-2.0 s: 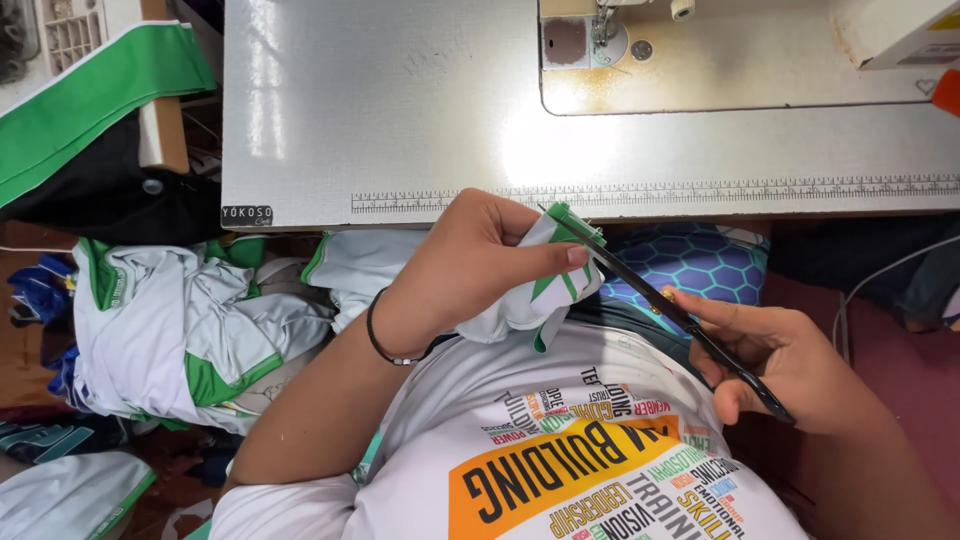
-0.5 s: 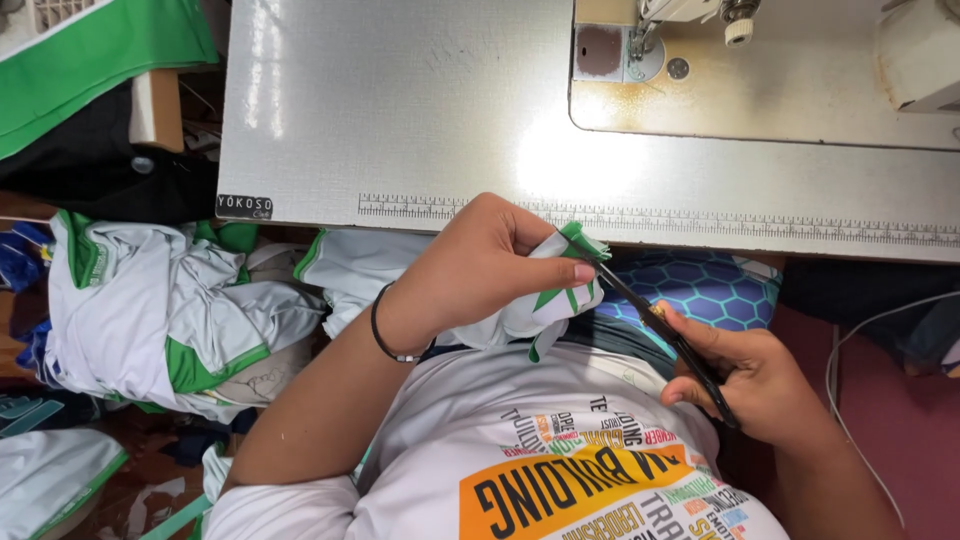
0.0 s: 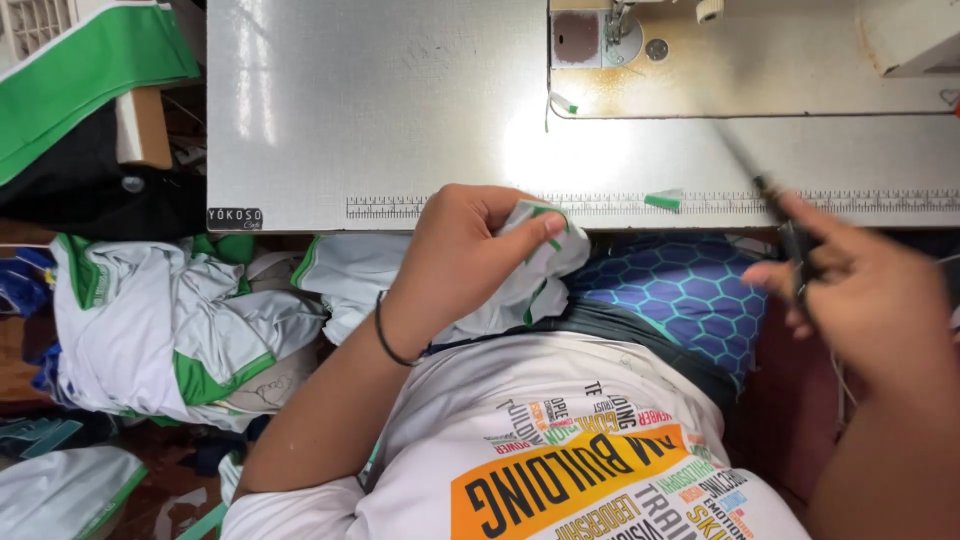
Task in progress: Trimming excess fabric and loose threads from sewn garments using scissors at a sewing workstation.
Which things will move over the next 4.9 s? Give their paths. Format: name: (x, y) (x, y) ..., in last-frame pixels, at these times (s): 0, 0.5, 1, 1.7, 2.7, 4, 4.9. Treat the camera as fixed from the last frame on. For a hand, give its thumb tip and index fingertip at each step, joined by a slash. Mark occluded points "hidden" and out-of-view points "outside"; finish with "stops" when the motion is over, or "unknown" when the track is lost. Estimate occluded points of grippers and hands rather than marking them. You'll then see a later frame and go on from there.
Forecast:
black tailor's scissors: (773, 202) (836, 113) (839, 111) (839, 111) (839, 111) (833, 111) (706, 368)
white garment with green trim: (510, 285) (536, 263) (427, 288) (534, 310) (514, 276) (482, 310) (523, 319)
left hand: (562, 226)/(541, 250) (567, 192)/(560, 205) (577, 233)/(591, 225) (533, 293)/(558, 293) (494, 190)/(473, 174) (434, 229)/(442, 224) (584, 256)/(574, 262)
right hand: (742, 284)/(783, 199) (791, 198)/(833, 125) (605, 254)/(576, 239) (621, 249)/(609, 257) (602, 227)/(585, 231) (798, 187)/(807, 147) (734, 429)/(706, 323)

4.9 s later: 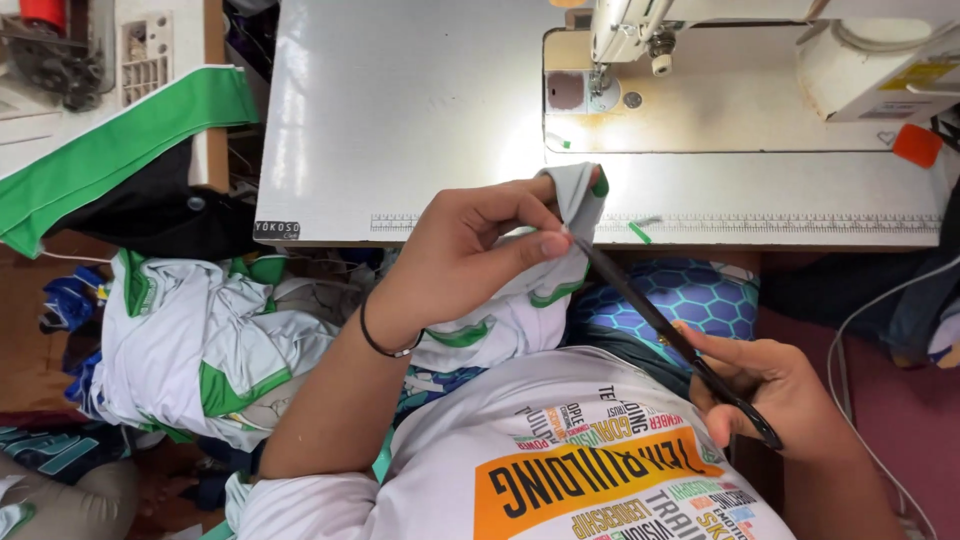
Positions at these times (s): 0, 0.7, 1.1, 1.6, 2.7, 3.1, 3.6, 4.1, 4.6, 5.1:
black tailor's scissors: (675, 342) (654, 341) (676, 321) (653, 322) (693, 274) (815, 198) (803, 177) (784, 155) (795, 154) (795, 154)
white garment with green trim: (518, 300) (505, 309) (507, 289) (513, 297) (513, 300) (513, 298) (521, 291) (521, 292) (565, 280) (551, 285)
left hand: (566, 240)/(559, 246) (556, 265)/(547, 276) (540, 217)/(550, 217) (527, 212)/(519, 239) (485, 190)/(498, 182) (543, 371)/(504, 338) (498, 346)/(516, 337) (495, 275)/(492, 290) (541, 254)/(573, 249) (599, 282)/(577, 268)
right hand: (714, 420)/(687, 324) (693, 425)/(665, 328) (696, 411)/(689, 313) (684, 412)/(676, 322) (705, 362)/(707, 273) (769, 242)/(828, 190) (761, 239)/(812, 183) (749, 234)/(776, 170) (588, 273)/(583, 255) (610, 264)/(613, 277)

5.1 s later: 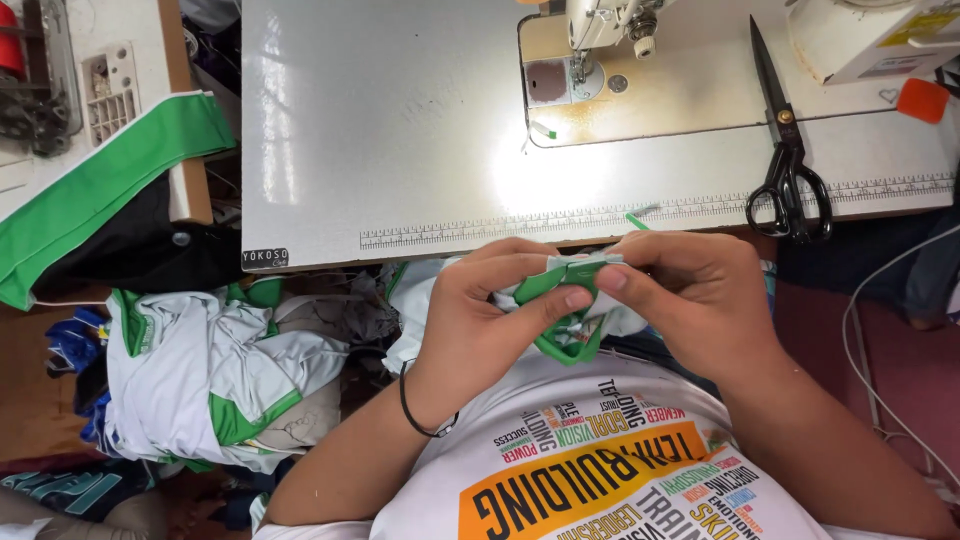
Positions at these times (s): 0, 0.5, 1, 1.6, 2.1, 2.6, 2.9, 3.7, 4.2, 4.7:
white garment with green trim: (540, 303) (550, 300) (557, 311) (554, 306) (557, 312) (548, 325) (536, 317) (519, 324) (497, 319) (563, 311)
left hand: (589, 297)/(565, 283) (572, 257)/(573, 257) (581, 270)/(584, 282) (546, 280)/(545, 290) (581, 290)/(577, 307) (583, 307)/(559, 333) (563, 289)/(562, 310) (579, 314)/(584, 324) (599, 329)/(601, 337) (587, 262)/(574, 263)
right hand: (600, 274)/(605, 284) (612, 242)/(620, 233) (623, 262)/(614, 269) (666, 298)/(662, 309) (620, 304)/(626, 300) (606, 273)/(593, 300) (603, 284)/(606, 279) (605, 310)/(606, 329) (622, 313)/(622, 337) (689, 345)/(684, 342)

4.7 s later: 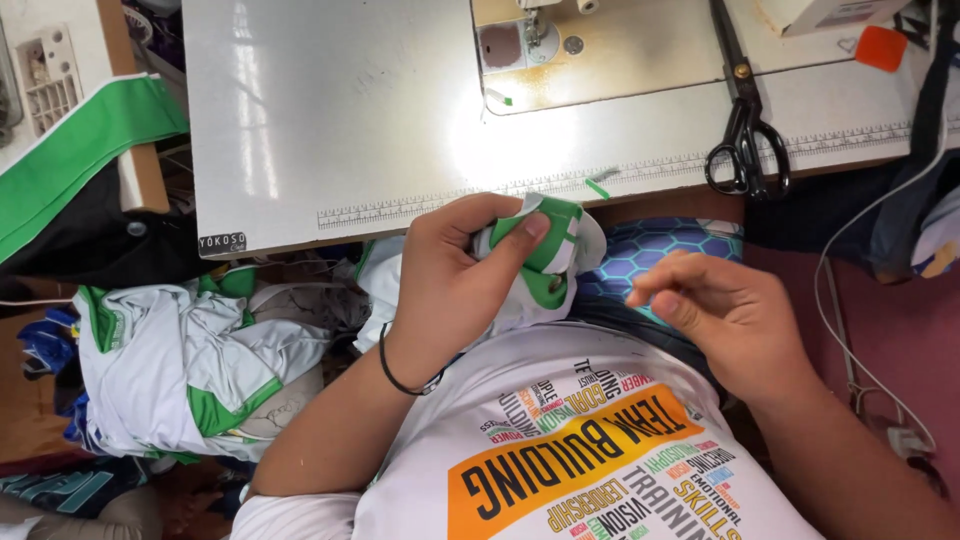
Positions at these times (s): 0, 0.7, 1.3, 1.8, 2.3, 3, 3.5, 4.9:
white garment with green trim: (518, 273) (477, 274) (462, 278) (476, 277) (483, 283) (461, 283) (456, 287) (447, 288)
left hand: (540, 222)/(529, 226) (543, 244)/(543, 253) (516, 235)/(519, 245) (512, 237)/(518, 246) (512, 241)/(515, 249) (525, 244)/(518, 263) (537, 262)/(526, 287) (534, 264)/(527, 286)
right hand: (649, 302)/(644, 299) (556, 222)/(562, 234) (540, 238)/(539, 235) (540, 247)/(540, 248) (564, 251)/(554, 260) (555, 254)/(555, 264) (543, 258)/(538, 274) (559, 276)/(557, 288)

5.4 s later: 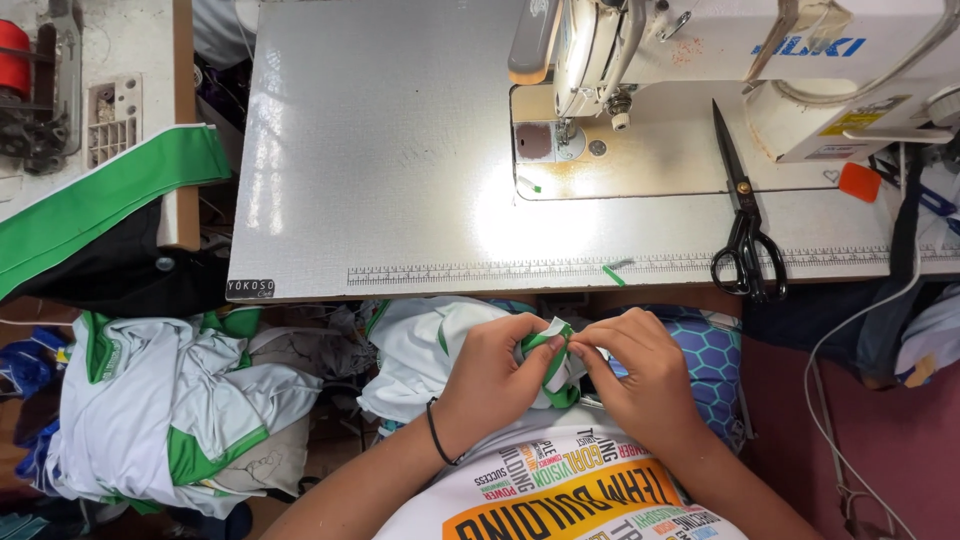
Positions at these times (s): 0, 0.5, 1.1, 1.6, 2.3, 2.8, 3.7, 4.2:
white garment with green trim: (473, 357) (475, 359) (469, 358) (470, 356) (478, 357) (515, 392) (493, 374) (518, 371)
left hand: (557, 338)/(548, 357) (553, 340)/(559, 350) (555, 345)/(561, 356) (551, 343)/(559, 353) (563, 352)/(570, 361) (538, 368)/(540, 378) (570, 351)/(570, 366) (521, 340)/(523, 322)
right hand: (574, 347)/(574, 342) (571, 342)/(574, 344) (575, 341)/(574, 349) (572, 346)/(574, 350) (585, 341)/(585, 353) (623, 388)/(616, 390) (598, 342)/(588, 361) (607, 351)/(605, 371)

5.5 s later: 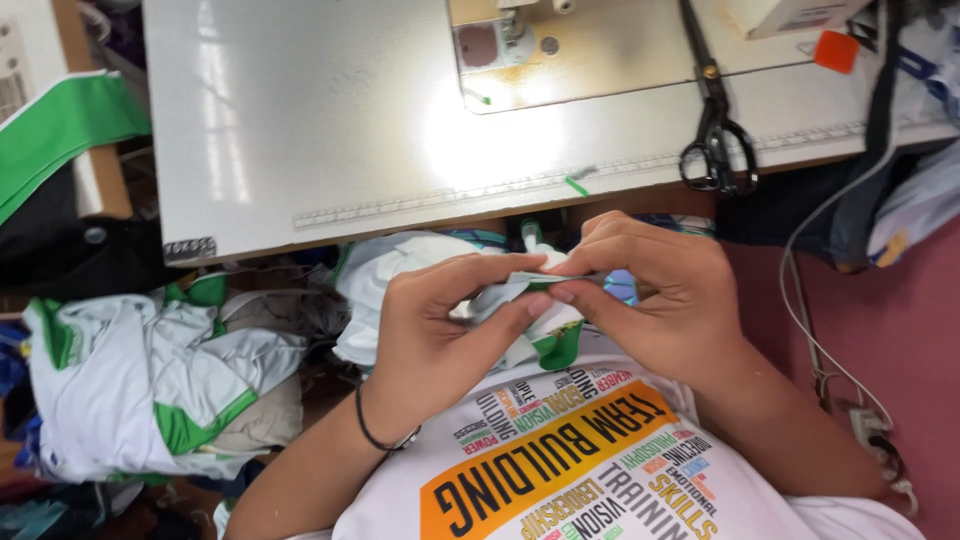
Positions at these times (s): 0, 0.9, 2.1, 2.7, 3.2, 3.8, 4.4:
white garment with green trim: (473, 300) (474, 278) (429, 272) (430, 276) (420, 276) (409, 273) (407, 272)
orange square tailor's chalk: (835, 51) (835, 55) (563, 274) (546, 270) (541, 265) (539, 248) (531, 258)
left hand: (542, 298)/(539, 277) (446, 239)/(445, 212) (503, 292)/(523, 262) (511, 293)/(514, 267) (516, 290)/(514, 272) (475, 279)/(502, 257) (473, 285)/(500, 270)
right hand: (550, 289)/(556, 277) (795, 64)/(843, 36) (551, 291)/(566, 240) (542, 283)/(543, 243) (540, 271)/(539, 238) (530, 259)/(540, 205) (520, 266)/(525, 223)

